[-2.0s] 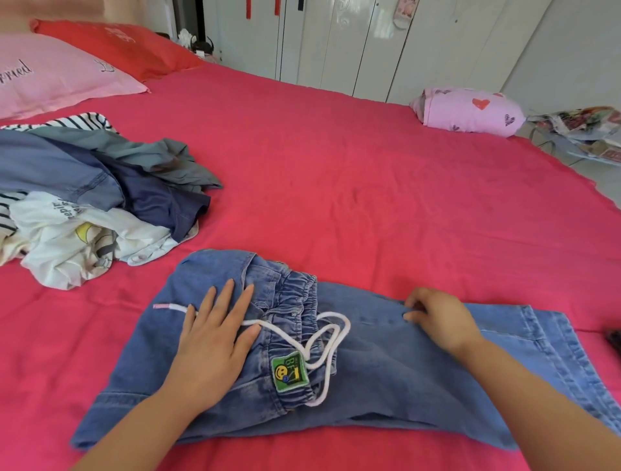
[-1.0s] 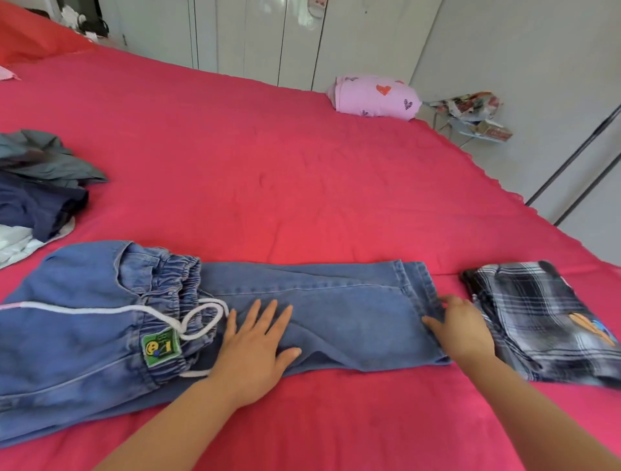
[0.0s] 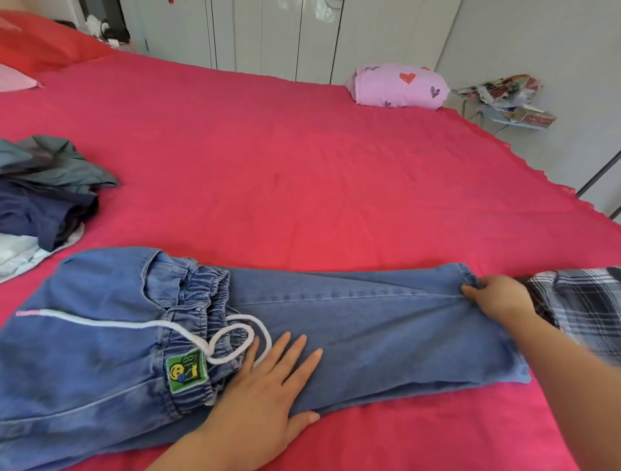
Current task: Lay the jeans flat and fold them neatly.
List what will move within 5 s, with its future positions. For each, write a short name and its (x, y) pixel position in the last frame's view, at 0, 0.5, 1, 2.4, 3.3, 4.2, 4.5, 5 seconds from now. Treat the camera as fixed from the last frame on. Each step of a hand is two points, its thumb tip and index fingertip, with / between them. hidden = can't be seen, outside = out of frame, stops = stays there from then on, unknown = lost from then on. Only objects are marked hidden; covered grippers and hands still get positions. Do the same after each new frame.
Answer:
blue denim jeans: (252, 340) (252, 337) (244, 339) (253, 341) (241, 352) (283, 340) (375, 334) (374, 334)
left hand: (316, 403)/(308, 351) (310, 398)/(316, 362) (341, 346)/(333, 335) (327, 350)/(311, 348) (163, 323)/(162, 293) (204, 213)/(199, 222) (391, 249)/(384, 256) (349, 355)/(331, 305)
right hand: (465, 286)/(479, 295) (471, 282)/(481, 316) (478, 312)/(497, 324) (413, 307)/(416, 283) (253, 318)/(265, 282) (238, 324)/(233, 307) unknown

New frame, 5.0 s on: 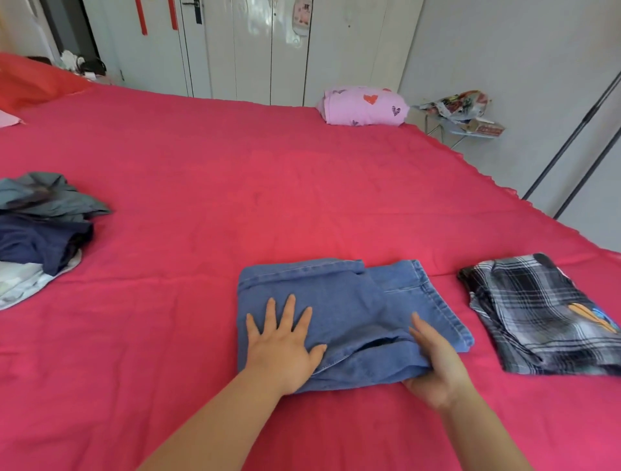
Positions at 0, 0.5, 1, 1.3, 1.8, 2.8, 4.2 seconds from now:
blue denim jeans: (344, 320) (336, 325) (337, 319) (336, 324) (344, 331) (332, 336) (327, 317)
left hand: (325, 340)/(308, 301) (256, 282)/(251, 261) (250, 268)/(251, 272) (242, 260)/(246, 275) (332, 277)/(323, 264) (246, 277)/(248, 283) (388, 358)/(368, 298)
right hand: (409, 313)/(381, 320) (352, 284)/(350, 269) (248, 395)/(241, 379) (254, 349)/(249, 390) (358, 266)/(352, 253) (346, 286)/(349, 269) (425, 316)/(439, 294)

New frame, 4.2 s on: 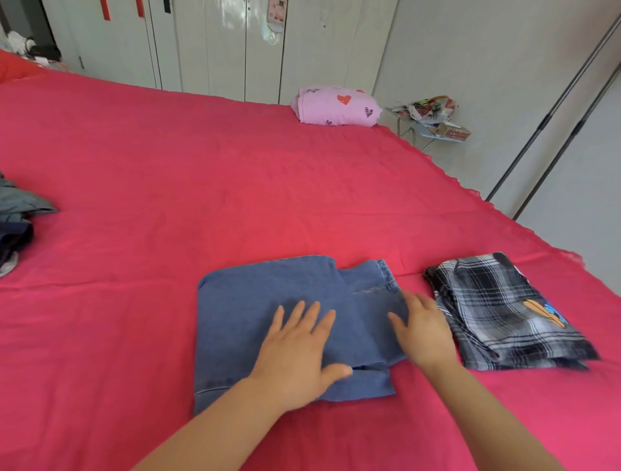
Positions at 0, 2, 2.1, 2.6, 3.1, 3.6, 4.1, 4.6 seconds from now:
blue denim jeans: (291, 320) (282, 316) (283, 321) (277, 326) (283, 323) (499, 281) (516, 301) (540, 281)
folded plaid garment: (505, 313) (505, 313) (505, 313) (505, 313) (505, 313) (505, 313) (456, 393) (470, 372)
left hand: (350, 362)/(332, 300) (337, 346)/(346, 306) (349, 363)/(342, 316) (245, 327)/(211, 298) (244, 313)/(215, 280) (433, 273)/(400, 243) (486, 298)/(430, 291) (502, 277)/(488, 276)
right hand: (390, 317)/(404, 294) (345, 362)/(343, 342) (370, 364)/(355, 354) (333, 321)/(347, 300) (339, 316)/(353, 284) (532, 287)/(536, 255) (541, 315)/(550, 298) (569, 288)/(567, 289)

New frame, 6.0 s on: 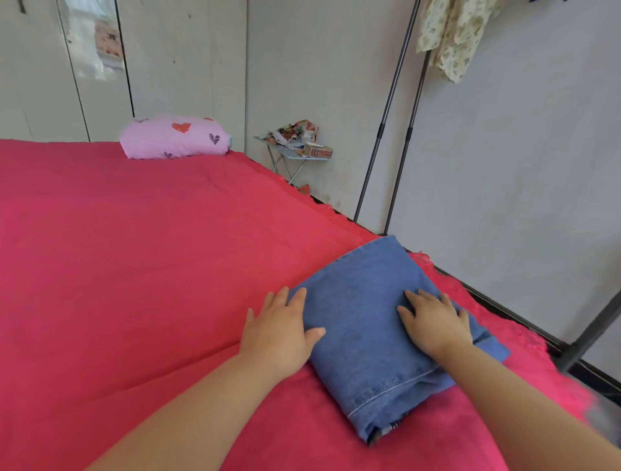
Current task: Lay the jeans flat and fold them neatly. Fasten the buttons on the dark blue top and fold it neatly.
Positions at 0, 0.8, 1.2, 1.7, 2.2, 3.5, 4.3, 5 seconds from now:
right hand: (400, 304)/(404, 291) outside unknown

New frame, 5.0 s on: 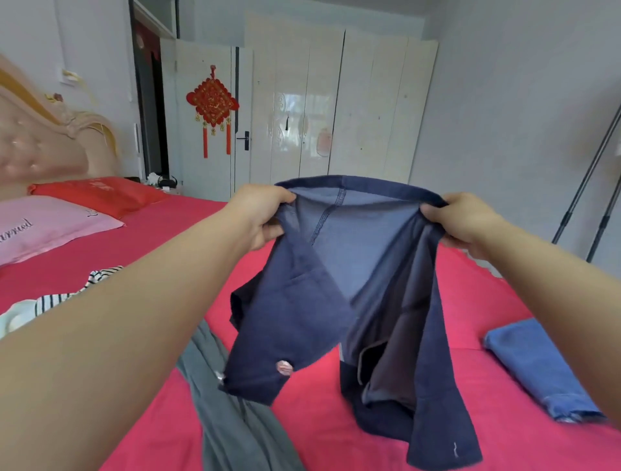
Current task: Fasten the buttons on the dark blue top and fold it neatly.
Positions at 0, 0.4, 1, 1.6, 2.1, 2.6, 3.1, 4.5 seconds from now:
dark blue buttoned top: (354, 301) (340, 338) (334, 299) (316, 337) (340, 334) (333, 342) (335, 341) (393, 313)
left hand: (292, 201)/(294, 197) (345, 224)/(350, 219) (278, 268)/(279, 267) (349, 213)/(340, 211) (326, 271)/(327, 268) (341, 253)/(346, 251) (338, 243)/(334, 241) (329, 299)/(318, 303)
right hand: (419, 207)/(420, 216) (333, 247)/(328, 247) (368, 199)/(359, 183) (330, 250)/(313, 221) (390, 232)/(358, 221) (343, 240)/(351, 220) (353, 227)/(372, 228) (432, 189)/(431, 192)

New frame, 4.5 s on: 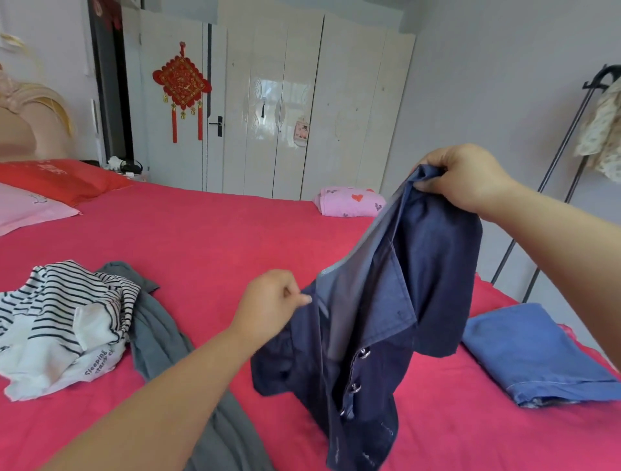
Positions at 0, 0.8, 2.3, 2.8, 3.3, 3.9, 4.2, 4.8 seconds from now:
dark blue buttoned top: (374, 311) (353, 253) (307, 367) (305, 368) (308, 372) (312, 369) (304, 368) (306, 362)
gray-green garment: (180, 364) (180, 364) (180, 364) (180, 364) (180, 364) (174, 379) (93, 316) (113, 358)
left hand: (307, 296)/(295, 301) (295, 67)/(281, 68) (283, 332)/(279, 314) (261, 376)/(259, 349) outside/(262, 437) (178, 354)/(177, 352) (35, 268)/(24, 271) (257, 445)/(265, 381)
right hand: (416, 181)/(415, 184) (483, 149)/(477, 151) (327, 337)/(328, 320) (288, 372)/(292, 351) (277, 415)/(269, 395) (277, 418)/(274, 404) (273, 419)/(269, 394) (284, 402)/(282, 382)

